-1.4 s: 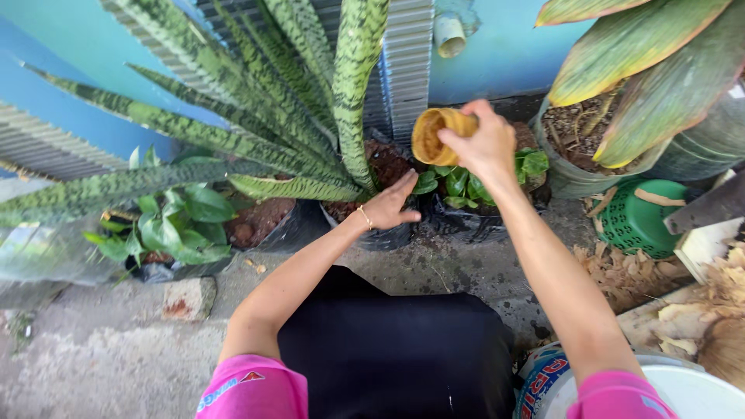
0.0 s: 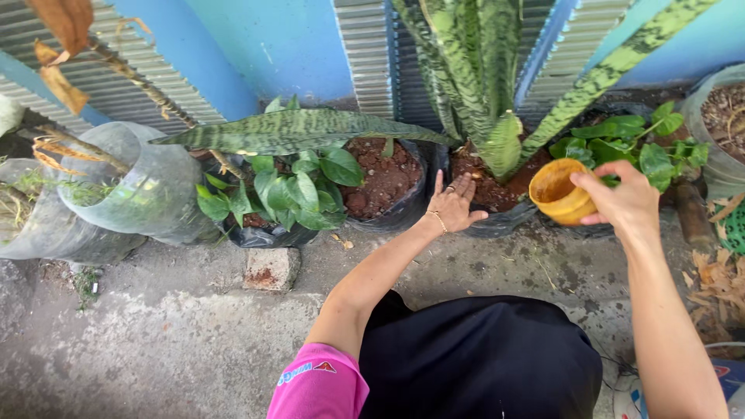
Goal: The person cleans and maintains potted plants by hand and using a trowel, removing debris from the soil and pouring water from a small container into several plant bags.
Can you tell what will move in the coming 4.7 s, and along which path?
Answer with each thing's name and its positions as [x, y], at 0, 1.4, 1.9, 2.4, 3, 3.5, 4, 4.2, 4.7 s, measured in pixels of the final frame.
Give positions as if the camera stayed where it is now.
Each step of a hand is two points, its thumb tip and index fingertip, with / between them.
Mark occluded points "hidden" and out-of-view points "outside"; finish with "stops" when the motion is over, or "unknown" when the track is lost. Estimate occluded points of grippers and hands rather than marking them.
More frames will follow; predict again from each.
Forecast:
small yellow plastic cup: [563, 192] [363, 155] [366, 156] [607, 243] outside outside [650, 279] [569, 265] [440, 266]
left hand: [484, 212]/[471, 178] [379, 205]/[362, 183] [379, 208]/[363, 184] [452, 222]/[456, 217] [520, 281]/[520, 269] [574, 292]/[576, 288] [585, 247]/[585, 240] [517, 248]/[522, 234] [409, 260]/[411, 253]
right hand: [573, 176]/[597, 173] [378, 171]/[387, 142] [389, 175]/[374, 167] [583, 274]/[603, 255] outside outside [627, 258]/[619, 248] [605, 226]/[618, 222] [663, 207]/[692, 197]

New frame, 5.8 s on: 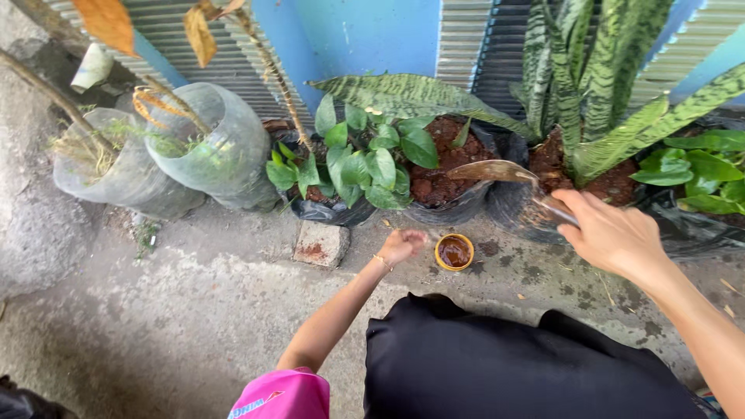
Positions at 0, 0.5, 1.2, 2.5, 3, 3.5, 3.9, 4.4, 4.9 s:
rusty trowel with wooden handle: [530, 184] [492, 183] [486, 187] [487, 178] [508, 162] [495, 169] [445, 180] [469, 179] [495, 178]
left hand: [425, 238]/[424, 235] [420, 189]/[408, 188] [423, 182]/[411, 190] [410, 189]/[395, 192] [424, 196]/[425, 196] [401, 171]/[396, 159] [403, 191]/[401, 180] [394, 207]/[404, 187] [405, 210]/[405, 202]
right hand: [566, 230]/[563, 198] [537, 208]/[521, 192] [527, 214]/[512, 196] [522, 213]/[516, 190] [539, 207]/[537, 182] [528, 209]/[522, 184] [486, 210]/[472, 194] [505, 207]/[497, 182] [526, 214]/[523, 189]

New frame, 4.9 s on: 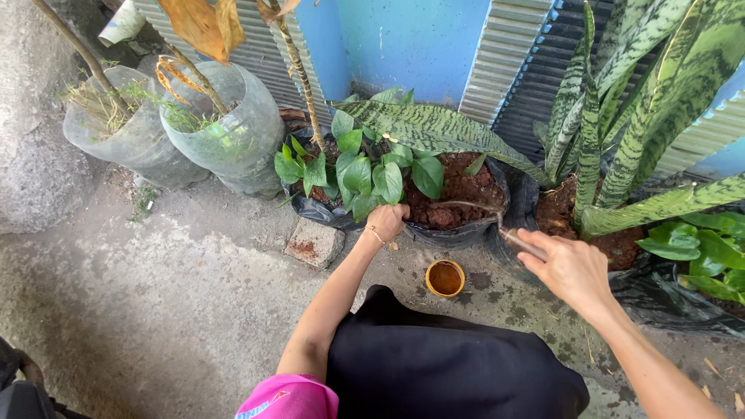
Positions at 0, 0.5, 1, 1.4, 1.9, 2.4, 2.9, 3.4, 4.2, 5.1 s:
rusty trowel with wooden handle: [497, 216] [495, 211] [496, 222] [500, 221] [489, 216] [453, 222] [440, 223] [453, 226] [475, 205] [517, 218]
left hand: [403, 225]/[404, 217] [398, 221]/[405, 208] [400, 223]/[410, 202] [418, 219]/[423, 201] [412, 217]/[415, 191] [399, 210]/[403, 188] [401, 206]/[401, 185] [403, 201]/[402, 179] [409, 201]/[405, 174] [438, 230]/[442, 215]
right hand: [520, 259]/[523, 234] [517, 262]/[520, 237] [523, 262]/[525, 239] [535, 270]/[534, 241] [512, 260]/[510, 236] [489, 259]/[478, 239] [470, 258]/[466, 237] [500, 259]/[483, 236] [507, 253]/[509, 228] [537, 263]/[543, 242]

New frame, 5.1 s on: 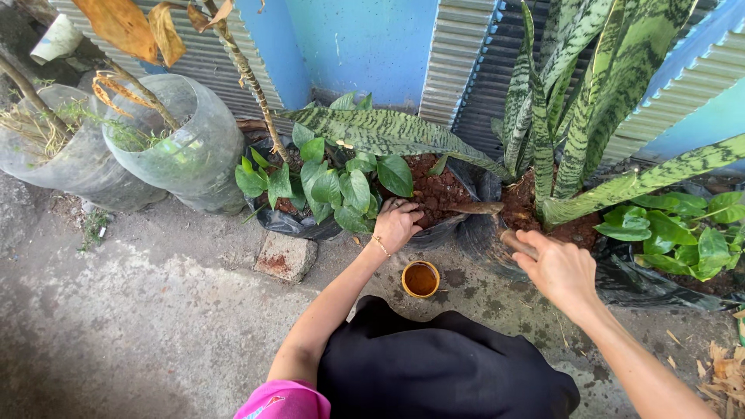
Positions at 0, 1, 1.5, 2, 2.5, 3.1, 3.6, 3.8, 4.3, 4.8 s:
rusty trowel with wooden handle: [492, 214] [483, 234] [481, 236] [487, 241] [504, 238] [480, 234] [492, 217] [498, 212] [477, 203] [437, 171]
left hand: [418, 231]/[420, 215] [422, 240]/[424, 233] [421, 232]/[427, 223] [419, 236]/[424, 225] [412, 230]/[416, 224] [407, 233]/[409, 221] [404, 233]/[408, 215] [407, 240]/[408, 216] [382, 171]/[391, 156] [381, 153]/[379, 157]
right hand: [516, 256]/[520, 234] [513, 274]/[515, 252] [512, 279]/[512, 256] [511, 282]/[515, 260] [520, 276]/[529, 256] [499, 270]/[506, 252] [508, 259]/[516, 238] [510, 259]/[520, 236] [493, 246]/[500, 222] [467, 202]/[451, 180]

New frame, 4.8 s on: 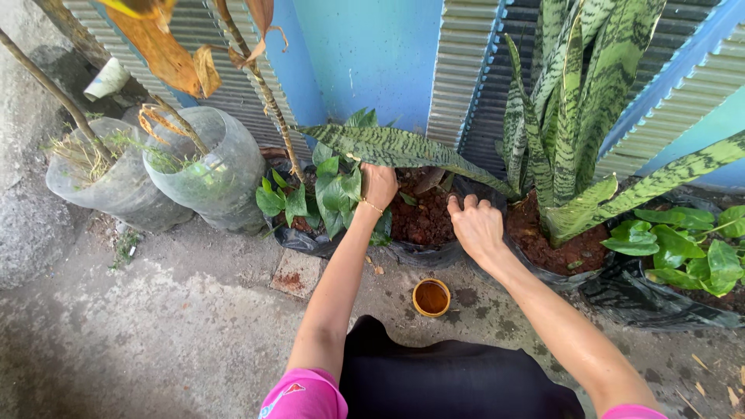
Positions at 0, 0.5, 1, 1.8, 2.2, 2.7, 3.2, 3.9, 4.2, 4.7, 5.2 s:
small yellow plastic cup: [431, 297] [431, 297] [431, 297] [431, 297] [431, 297] [424, 294] [451, 281] [456, 223] [465, 229] [460, 231] [434, 202]
rusty trowel with wooden handle: [441, 185] [449, 191] [482, 221] [503, 304] [498, 294] [503, 307] stops
left hand: [390, 170]/[389, 174] [391, 175]/[394, 168] [404, 185]/[408, 176] [395, 185]/[393, 183] [393, 187]/[388, 189] [394, 198]/[392, 194] [420, 210]/[425, 201] [433, 219]/[429, 216] [435, 221]/[427, 214] [398, 197]/[407, 176] [373, 196]/[381, 167]
right hand: [472, 216]/[457, 195] [473, 229]/[470, 207] [502, 263]/[508, 241] [539, 332]/[535, 321] [502, 301]/[498, 297] [436, 314]/[432, 307] [463, 297]/[461, 292] [462, 222]/[462, 211] [466, 217]/[472, 213] [456, 213]/[468, 212] [422, 220]/[423, 218]

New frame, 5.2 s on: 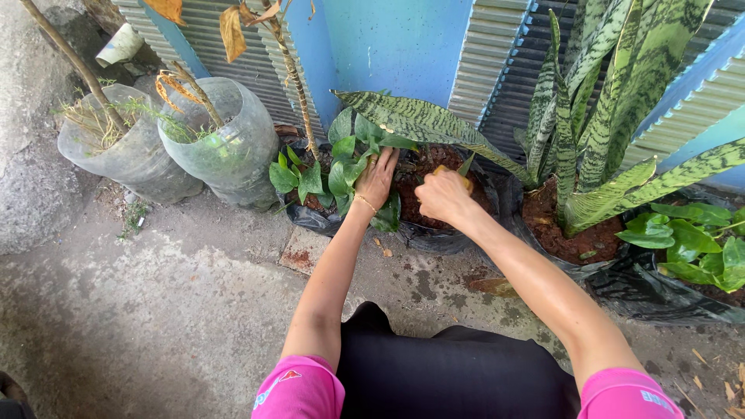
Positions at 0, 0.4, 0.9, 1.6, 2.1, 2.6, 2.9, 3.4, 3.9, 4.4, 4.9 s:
small yellow plastic cup: [453, 180] [446, 184] [431, 172] [469, 203] [496, 227] [487, 227] [492, 234] [562, 276] [641, 336] outside outside
left hand: [385, 176]/[395, 146] [394, 195]/[401, 157] [385, 189]/[399, 161] [403, 191]/[410, 176] [430, 224]/[427, 208] [454, 217]/[446, 188] [461, 216]/[455, 193] [548, 237]/[542, 247] [591, 293]/[589, 289] [558, 299]/[557, 295] [643, 285]/[643, 279]
right hand: [434, 201]/[435, 199] [450, 202]/[451, 204] [423, 193]/[424, 193] [493, 183]/[489, 194] [519, 212]/[515, 224] [507, 220]/[505, 225] [512, 225]/[509, 233] [571, 290]/[575, 286] [675, 364]/[686, 347] outside outside

